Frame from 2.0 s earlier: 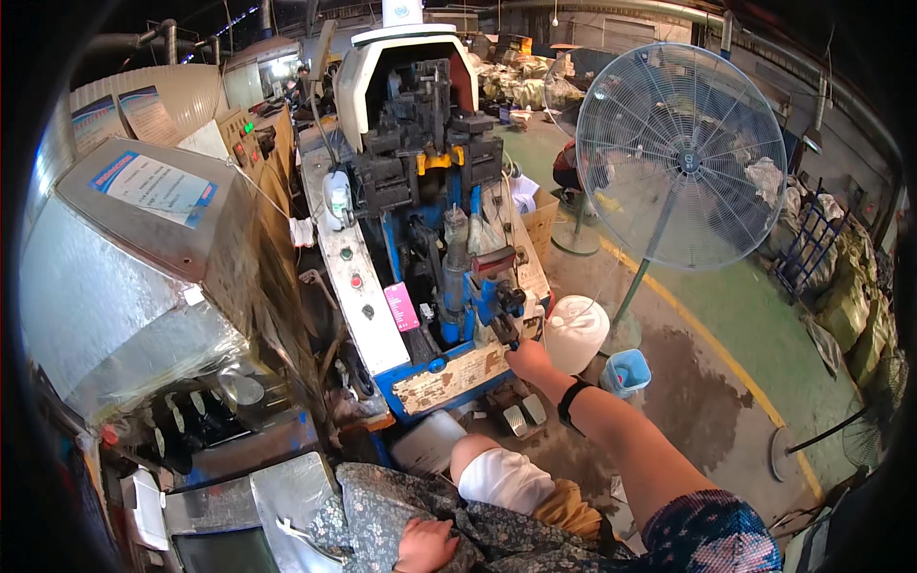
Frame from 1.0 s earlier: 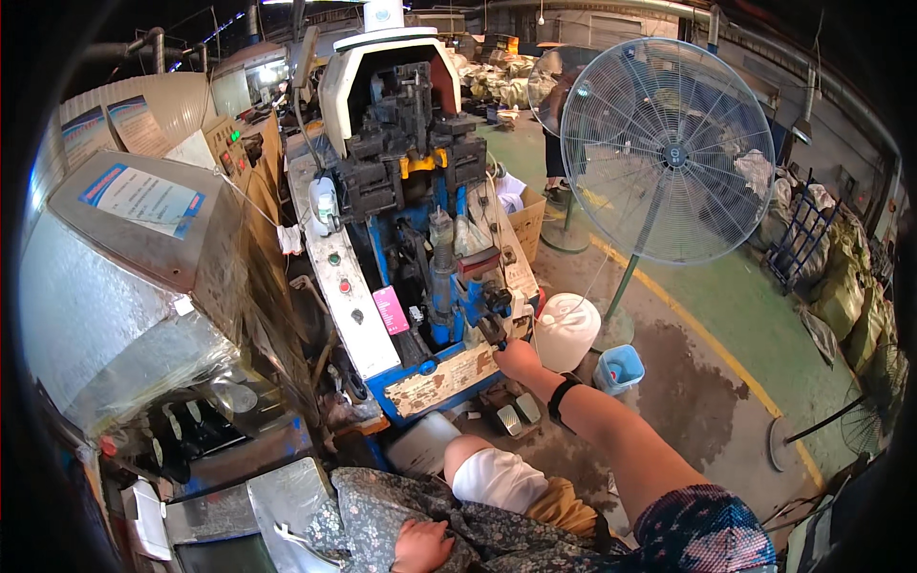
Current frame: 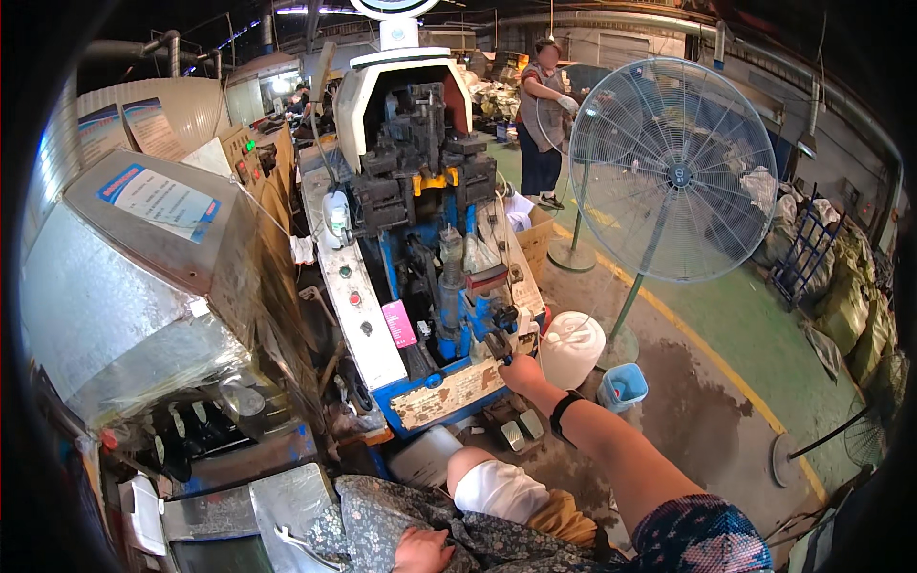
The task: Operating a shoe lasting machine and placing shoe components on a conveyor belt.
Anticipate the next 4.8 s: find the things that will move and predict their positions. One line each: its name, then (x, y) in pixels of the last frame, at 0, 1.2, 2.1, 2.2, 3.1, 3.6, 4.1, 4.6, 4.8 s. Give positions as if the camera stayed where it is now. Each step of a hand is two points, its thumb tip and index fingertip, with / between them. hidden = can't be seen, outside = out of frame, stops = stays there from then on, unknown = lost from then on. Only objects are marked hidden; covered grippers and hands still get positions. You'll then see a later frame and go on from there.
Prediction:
left hand: (453, 547)/(447, 532) (453, 545)/(445, 533) (453, 546)/(445, 532) (453, 545)/(445, 531) (452, 545)/(445, 531) (451, 546)/(444, 533) (451, 545)/(443, 532) (442, 549)/(435, 532) outside
right hand: (502, 368)/(511, 364) (502, 367)/(511, 362) (503, 368)/(511, 361) (504, 368)/(512, 361) (502, 367)/(510, 359) (503, 367)/(509, 363) (503, 367)/(508, 367) (513, 370)/(520, 359) (511, 347)/(520, 354)

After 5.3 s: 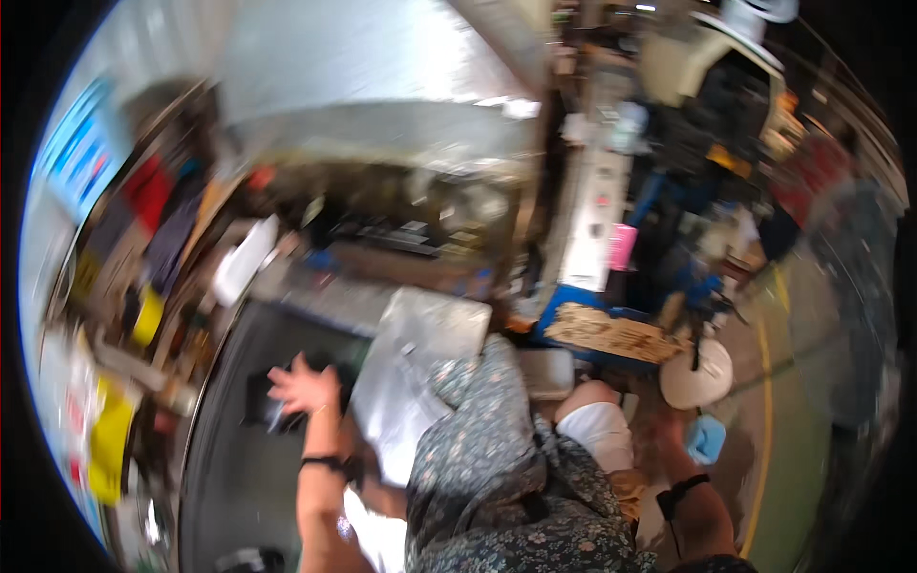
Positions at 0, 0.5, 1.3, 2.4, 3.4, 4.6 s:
black leather shoe on a last: (279, 401) (281, 362) (500, 442) (489, 439) (502, 448) (473, 451)
left hand: (328, 375)/(293, 357) (295, 400)/(269, 383) (540, 427)/(529, 364) (512, 402)/(498, 361) (503, 401)/(487, 373) (465, 374)/(478, 375)
right hand: (659, 412)/(659, 408) (606, 395)/(604, 385) (519, 401)/(517, 362) (508, 381)/(505, 360) (509, 414)/(518, 409) (501, 410)/(495, 386)

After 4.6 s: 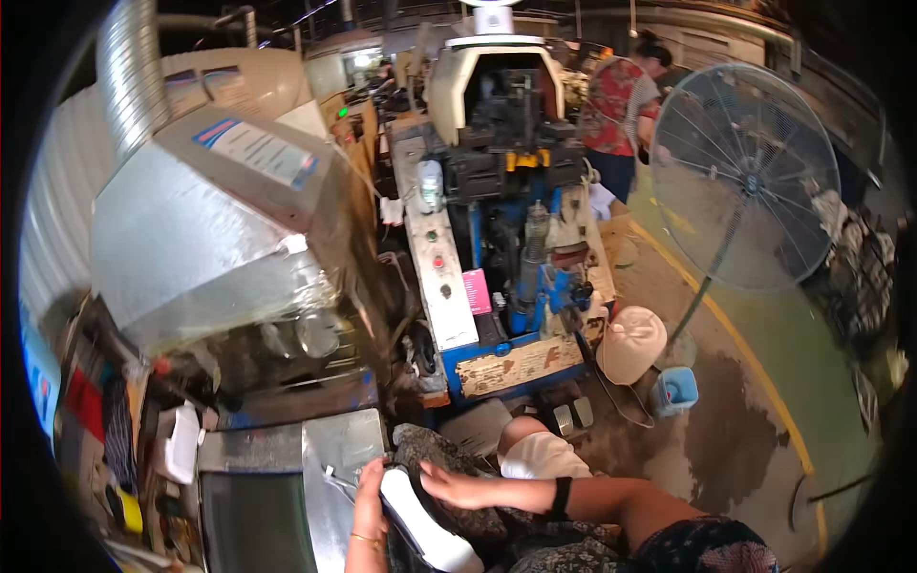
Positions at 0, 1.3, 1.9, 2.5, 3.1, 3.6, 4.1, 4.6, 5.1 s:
black leather shoe on a last: (424, 523) (395, 549) (272, 403) (287, 386) stops
black leather shoe on a last: hidden hidden outside outside outside (411, 517) (465, 526) (455, 518) (444, 516)
left hand: (373, 464)/(389, 460) (351, 492)/(370, 503) (275, 408)/(248, 390) outside outside (387, 547)/(369, 524) (435, 501)/(399, 455) (430, 494)/(398, 462) (422, 490)/(398, 467)
right hand: (418, 481)/(413, 462) (416, 554)/(372, 526) (529, 470)/(526, 464) (527, 460)/(522, 453) (503, 477)/(499, 471) (372, 452)/(362, 421) (413, 482)/(396, 461) (414, 483)/(402, 460) (453, 469)/(439, 489)

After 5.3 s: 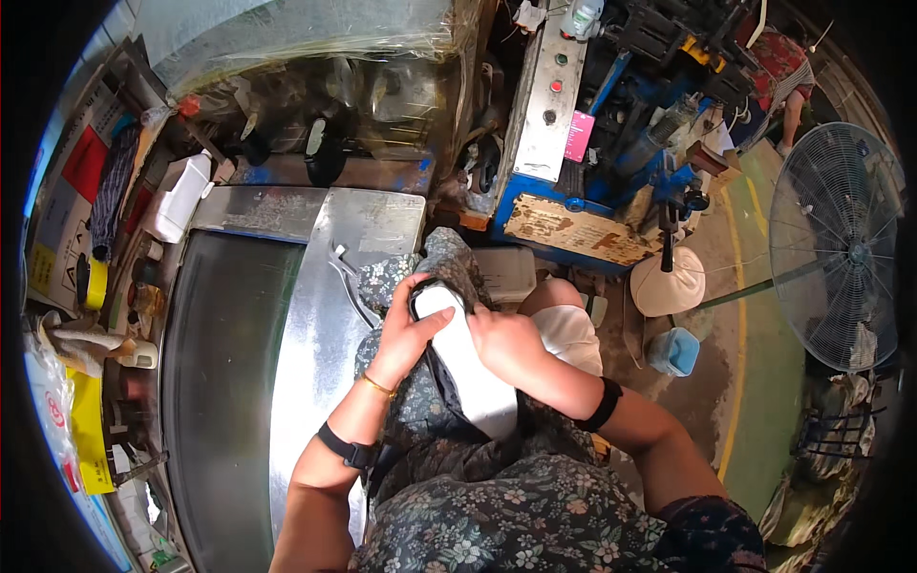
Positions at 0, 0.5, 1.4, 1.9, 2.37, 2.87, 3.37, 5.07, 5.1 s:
black leather shoe on a last: (463, 361) (468, 347) (449, 358) (448, 361) (446, 365) (531, 384) (415, 185) (247, 204) (247, 204)
left hand: (451, 312)/(433, 278) (411, 312)/(411, 306) (391, 252)/(426, 258) (445, 284)/(449, 265) (453, 306)/(448, 259) (476, 358)/(480, 321) (359, 327)/(347, 304) unknown
right hand: (464, 324)/(474, 325) (456, 322)/(466, 294) (452, 330)/(455, 304) (449, 269)/(430, 266) (464, 294)/(451, 261) (610, 345)/(582, 335) (468, 188)/(473, 166) unknown

